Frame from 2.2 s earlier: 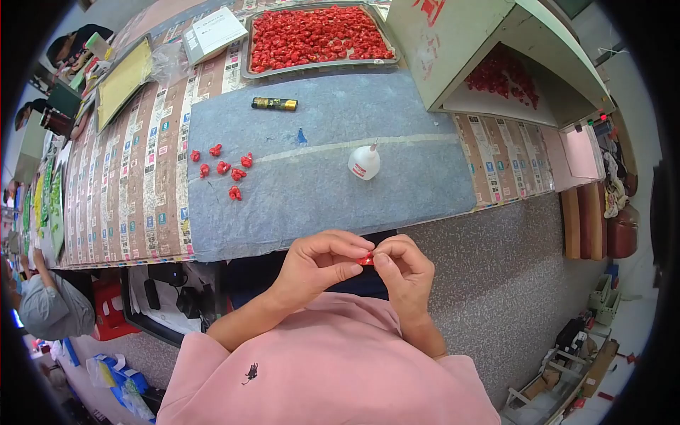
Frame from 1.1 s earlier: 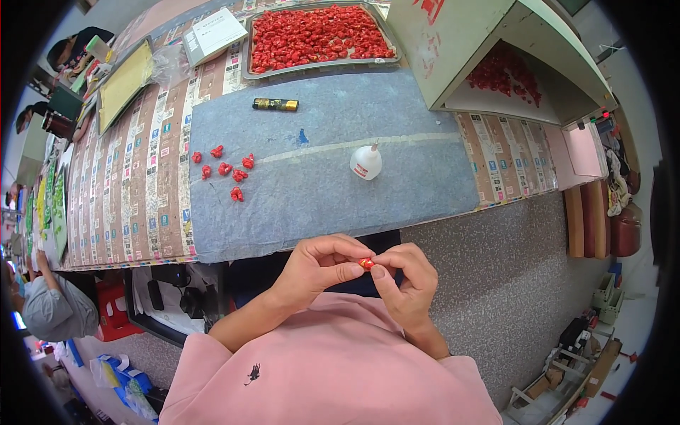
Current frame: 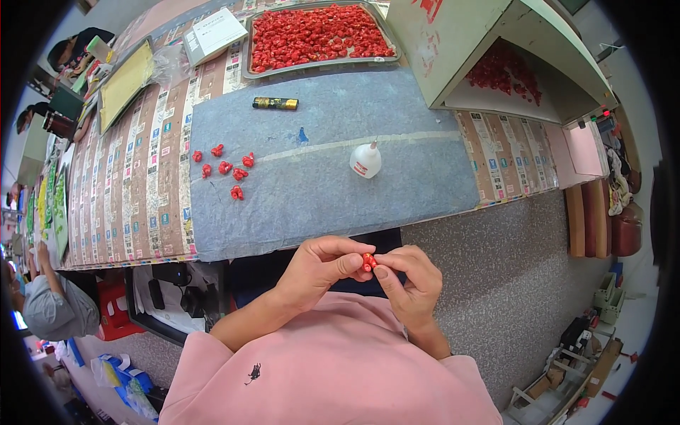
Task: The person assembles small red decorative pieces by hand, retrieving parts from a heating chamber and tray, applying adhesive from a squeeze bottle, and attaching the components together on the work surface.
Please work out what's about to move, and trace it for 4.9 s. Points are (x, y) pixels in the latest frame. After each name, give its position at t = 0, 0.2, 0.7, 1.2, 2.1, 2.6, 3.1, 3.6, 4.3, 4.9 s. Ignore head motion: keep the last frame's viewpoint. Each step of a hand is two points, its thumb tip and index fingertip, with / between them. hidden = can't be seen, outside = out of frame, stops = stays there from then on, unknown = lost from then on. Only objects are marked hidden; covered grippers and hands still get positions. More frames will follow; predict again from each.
left hand: (357, 259)/(370, 248) (358, 258)/(371, 250) (361, 260)/(368, 256) (362, 262)/(368, 257) (360, 262)/(369, 258) (355, 264)/(366, 255) (357, 267)/(363, 256) (361, 275)/(367, 265) (365, 275)/(372, 263) (367, 275)/(371, 263)
right hand: (378, 266)/(381, 257) (376, 269)/(380, 260) (377, 268)/(380, 259) (376, 271)/(379, 265) (374, 273)/(378, 266) (370, 271)/(375, 260) (370, 275)/(374, 263) (370, 282)/(377, 272) (378, 277)/(385, 267) (380, 271)/(384, 265)

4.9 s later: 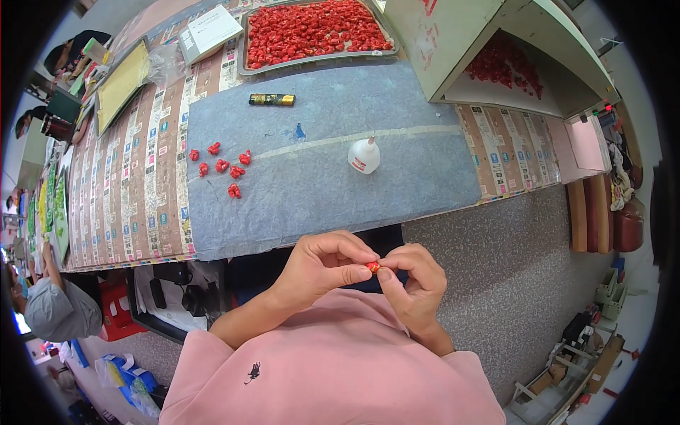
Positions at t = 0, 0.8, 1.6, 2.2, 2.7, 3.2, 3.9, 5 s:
small red figurine: (373, 267) (371, 268) (368, 257) (359, 261) (358, 259) (362, 257) (366, 260) (273, 65)
right hand: (379, 269)/(384, 263) (378, 270)/(382, 266) (384, 261)/(383, 251) (379, 267)/(381, 260) (366, 273)/(374, 259) (365, 271)/(371, 253) (374, 263)/(376, 258) (372, 257)/(373, 251)

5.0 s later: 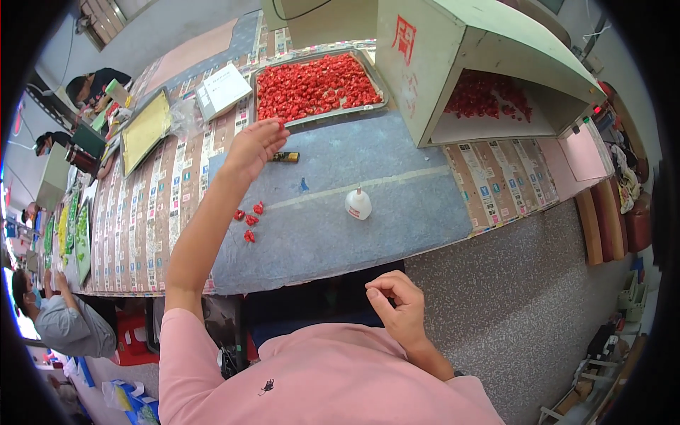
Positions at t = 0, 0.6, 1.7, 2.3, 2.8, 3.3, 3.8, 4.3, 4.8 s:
white glue squeeze bottle: (358, 204) (358, 204) (481, 192) (481, 196) (479, 193) (483, 194) (484, 194) (447, 220) (402, 233)
handful of small red pieces: hidden hidden hidden hidden hidden (474, 123) (427, 153) (356, 198) (356, 198)
left hand: (277, 125)/(281, 121) (294, 161)/(298, 155) (473, 135)/(480, 121) (495, 120)/(494, 110) (485, 69)/(482, 70) (476, 108)/(480, 111) (364, 207)/(371, 196) (335, 221)/(346, 187) (332, 229)/(337, 204)
right hand: (371, 291)/(371, 285) (390, 256)/(394, 246) (472, 195)/(482, 187) (473, 195)/(486, 190) (470, 192)/(484, 187) (474, 194)/(486, 189) (476, 192)/(489, 187) (442, 224)/(452, 209) (398, 241)/(405, 219)

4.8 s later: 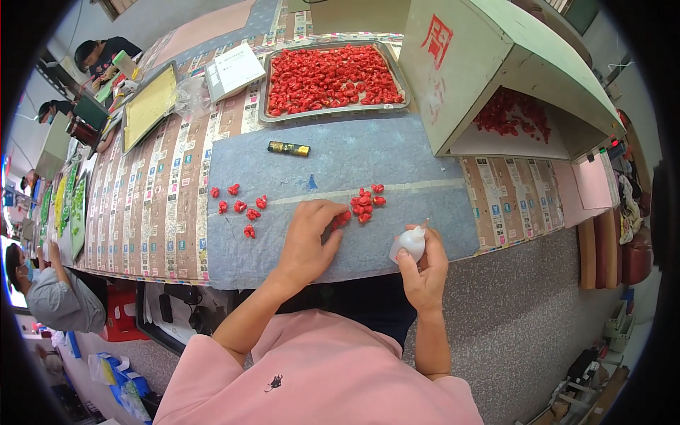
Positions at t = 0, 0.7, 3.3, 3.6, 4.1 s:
white glue squeeze bottle: (409, 245) (408, 250) (408, 303) stops
small red figurine: (340, 220) (339, 220) (347, 281) stops
left hand: (337, 232)/(345, 207) (340, 228)/(346, 209) (340, 286)/(345, 269) stops
right hand: (403, 252)/(414, 230) (404, 257)/(411, 232) (390, 311)/(414, 290) stops

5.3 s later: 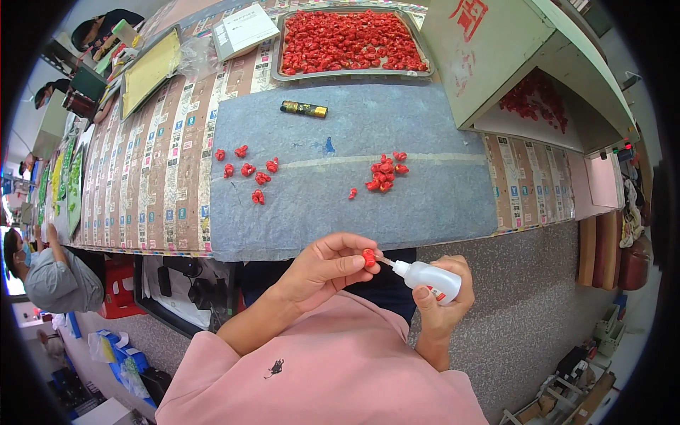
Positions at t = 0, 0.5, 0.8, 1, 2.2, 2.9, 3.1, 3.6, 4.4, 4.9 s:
white glue squeeze bottle: (431, 282) (432, 284) (434, 284) (435, 285) (447, 192) stops
small red figurine: (368, 258) (368, 257) (369, 257) (369, 257) (352, 252) (327, 244) (327, 244) (328, 247) (346, 256) (350, 258)
tiny red figurine part: (352, 193) (352, 193) (352, 193) (352, 193) (352, 193) (354, 191) (355, 191) (356, 217) (350, 258) hidden
left hand: (358, 258)/(371, 245) (358, 258)/(373, 243) (359, 258)/(373, 243) (358, 258)/(372, 243) (341, 253)/(354, 239) (319, 249)/(325, 233) (319, 247)/(325, 232) (323, 255)/(326, 237) (341, 262)/(347, 246) (345, 266)/(350, 250)
right hand: (412, 288)/(434, 267) (413, 290)/(435, 271) (413, 290)/(436, 271) (415, 290)/(436, 272) (452, 208)/(470, 201) (354, 199)/(362, 191) (358, 200)/(363, 191) (365, 222)/(363, 216) (358, 258)/(361, 253) (360, 260)/(364, 255)

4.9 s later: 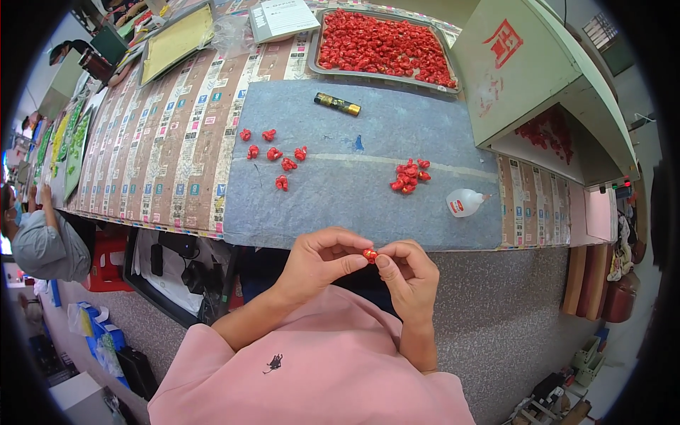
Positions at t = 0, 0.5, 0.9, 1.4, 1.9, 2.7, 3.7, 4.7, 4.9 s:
small red figurine: (369, 255) (372, 260) (375, 260) (376, 262) (378, 264) (380, 262) (379, 270) stops
left hand: (363, 262)/(370, 247) (367, 266)/(372, 253) (367, 266)/(374, 253) (367, 270)/(376, 257) (370, 269)/(379, 257) (372, 265)/(380, 250) (373, 273)/(381, 260) (367, 272)/(375, 259) (368, 273)/(375, 263)
right hand: (379, 258)/(382, 253) (382, 259)/(385, 258) (384, 259)/(387, 258) (385, 263)/(389, 261) (385, 265)/(390, 261) (394, 262)/(397, 255) (388, 270)/(393, 267) stops

